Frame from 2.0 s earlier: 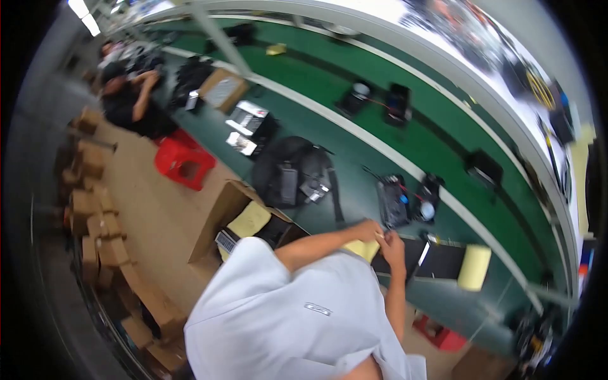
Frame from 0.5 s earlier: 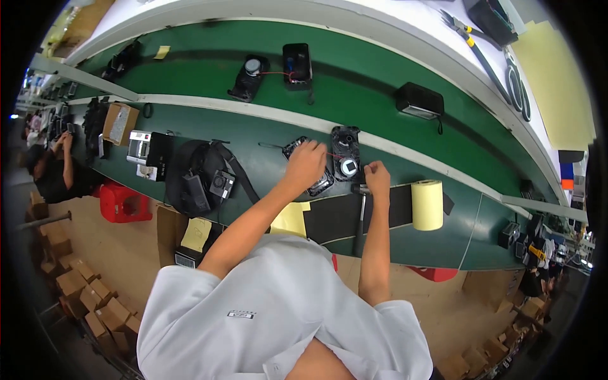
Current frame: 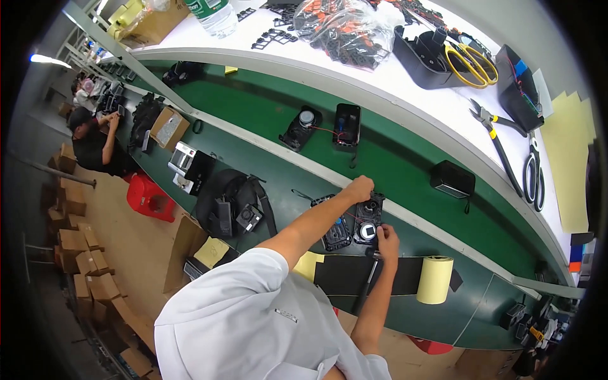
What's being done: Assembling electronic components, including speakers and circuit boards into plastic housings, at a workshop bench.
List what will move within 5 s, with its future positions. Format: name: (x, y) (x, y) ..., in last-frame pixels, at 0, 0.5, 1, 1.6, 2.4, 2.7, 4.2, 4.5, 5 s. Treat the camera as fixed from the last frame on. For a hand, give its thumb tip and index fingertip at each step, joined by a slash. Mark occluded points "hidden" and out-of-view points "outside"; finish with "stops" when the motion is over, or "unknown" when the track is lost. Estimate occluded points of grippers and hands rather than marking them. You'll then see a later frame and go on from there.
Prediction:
black speaker housing with circuit board: (332, 224) (332, 224) (332, 228) (330, 224) (341, 228) (344, 233) (327, 227) stops
black speaker front panel: (368, 219) (369, 212) (344, 225) (343, 220) (353, 223) (356, 228) (328, 219) stops
left hand: (367, 197)/(369, 192) (360, 190)/(363, 182) (335, 216)/(340, 214) (330, 217)/(338, 215) (353, 210)/(349, 196) (349, 210)/(350, 189) (329, 210)/(323, 202) stops
right hand: (379, 226)/(382, 225) (386, 214)/(376, 212) (363, 225)/(361, 218) (347, 224)/(366, 210) (361, 219)/(374, 211) (363, 224)/(379, 217) (331, 232)/(350, 212) stops

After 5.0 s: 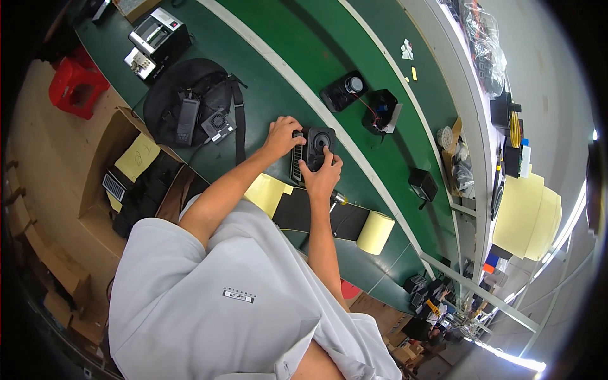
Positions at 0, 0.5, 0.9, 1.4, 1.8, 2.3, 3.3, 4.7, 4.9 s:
black speaker housing with circuit board: (302, 158) (304, 155) (305, 158) (308, 159) (300, 157) (302, 154) (293, 130) (298, 143) (298, 143)
black speaker front panel: (319, 152) (319, 150) (318, 152) (311, 157) (301, 155) (304, 153) (300, 120) hidden hidden
left hand: (304, 143)/(300, 131) (296, 132)/(302, 125) (292, 133)/(294, 130) (307, 128)/(291, 125) (304, 122)/(295, 126) (305, 122)/(294, 125) (270, 150)/(304, 112) (300, 161)/(321, 145) (299, 160)/(320, 146)
right hand: (302, 163)/(328, 148) (301, 164)/(326, 147) (300, 145)/(324, 129) (334, 150)/(332, 153) (329, 154)/(327, 158) (303, 157)/(325, 149) (292, 140)/(297, 122) (277, 191)/(281, 192) (277, 190)/(281, 192)

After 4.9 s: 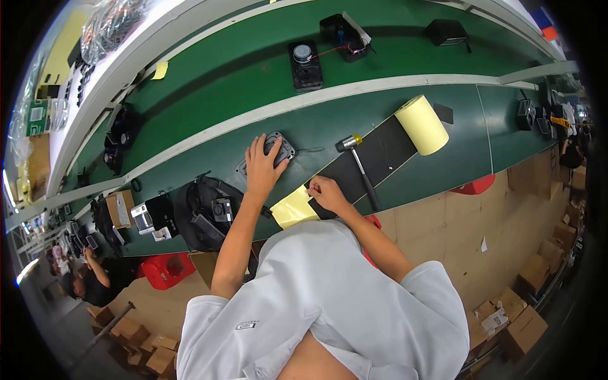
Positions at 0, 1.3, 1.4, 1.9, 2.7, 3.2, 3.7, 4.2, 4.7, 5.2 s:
black speaker housing with circuit board: (267, 158) (258, 162) (256, 162) (254, 165) (254, 165) (255, 166) (252, 166) (259, 160) (292, 112) (286, 53)
black speaker housing with circuit board: (346, 37) (346, 37) (346, 37) (346, 37) (346, 37) (346, 37) (346, 37) (346, 37) (346, 37) (396, 53)
yellow-tipped mallet: (360, 166) (360, 164) (356, 160) (315, 155) (308, 153) (334, 154) (353, 167) stops
left hand: (286, 162)/(281, 138) (293, 165)/(268, 132) (293, 166)/(269, 132) (297, 163)/(273, 131) (297, 162)/(273, 131) (297, 162)/(281, 131) (292, 163)/(282, 135) (241, 160)/(241, 165) (224, 150)/(239, 147) (239, 60)/(237, 70)
right hand: (309, 191)/(314, 188) (349, 158)/(357, 148) (339, 152)/(346, 145) (307, 133)/(307, 147) (299, 139)/(307, 140) (325, 145)/(333, 145) (347, 162)/(352, 158) (287, 144)/(300, 136) (268, 133)/(281, 124) (379, 52)/(400, 44)

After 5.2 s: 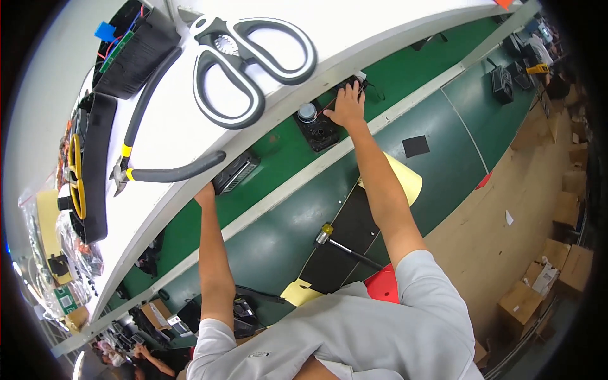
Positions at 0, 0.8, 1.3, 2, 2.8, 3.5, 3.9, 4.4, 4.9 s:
black speaker housing with circuit board: (350, 93) (347, 104) (257, 205) (251, 257) (249, 246) (255, 250) (256, 247) (271, 233) (268, 242)
black speaker front panel: (316, 125) (316, 125) (279, 245) (285, 268) (279, 257) (279, 236) (267, 246) (260, 235) (247, 253)
left hand: (207, 168)/(209, 174) (308, 277)/(304, 277) (311, 280)/(306, 275) (275, 266)/(265, 271) (267, 259)/(260, 257) (248, 266)/(238, 264) (253, 255)/(242, 247) (260, 244)/(259, 236) (251, 246)/(244, 247)
right hand: (330, 108)/(347, 88) (328, 114)/(338, 108) (282, 223)/(286, 217) (273, 257)/(270, 253) (284, 261)/(286, 261) (288, 225)/(280, 228) (275, 233)/(270, 230) (262, 230)/(261, 208) (267, 250)/(249, 231)

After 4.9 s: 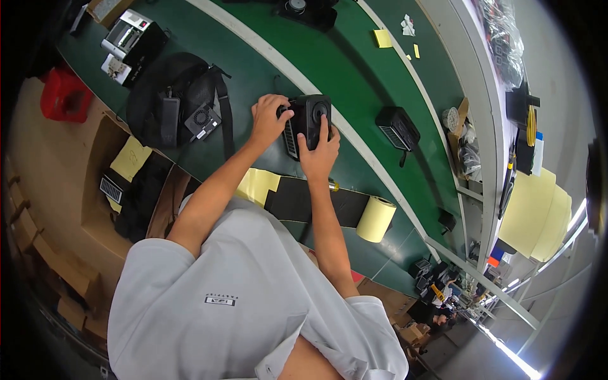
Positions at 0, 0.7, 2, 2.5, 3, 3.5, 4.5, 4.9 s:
right hand: (300, 136)/(325, 115) (294, 140)/(318, 115) (295, 140)/(318, 114) (295, 141)/(318, 114) (296, 140)/(319, 115) (304, 140)/(322, 116) (299, 141)/(317, 116) (314, 111)/(334, 114)

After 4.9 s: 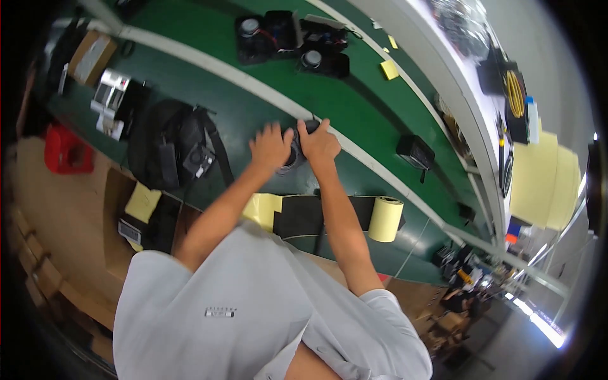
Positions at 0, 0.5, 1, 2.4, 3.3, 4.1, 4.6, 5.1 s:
black speaker housing with circuit board: (296, 150) (314, 169) (316, 168) (350, 177) (338, 170) (439, 155) (443, 173) (443, 173)
black speaker front panel: (297, 147) (288, 175) (277, 144) hidden hidden hidden hidden hidden
open black speaker assembly: (324, 49) (324, 49) (324, 49) (324, 49) (324, 49) (324, 49) (338, 68) (369, 110)
left hand: (283, 132)/(275, 127) (286, 136)/(278, 143) (254, 126)/(248, 132) (286, 143)/(292, 116) (301, 125)/(280, 127) (338, 64)/(348, 53) (343, 62)/(339, 54) (369, 113)/(368, 108)
right hand: (301, 129)/(322, 127) (313, 158)/(314, 156) (285, 149)/(309, 140) (321, 212)/(332, 214) (287, 148)/(285, 155) (405, 142)/(400, 150) (268, 219)/(268, 209) (355, 166)/(358, 169)

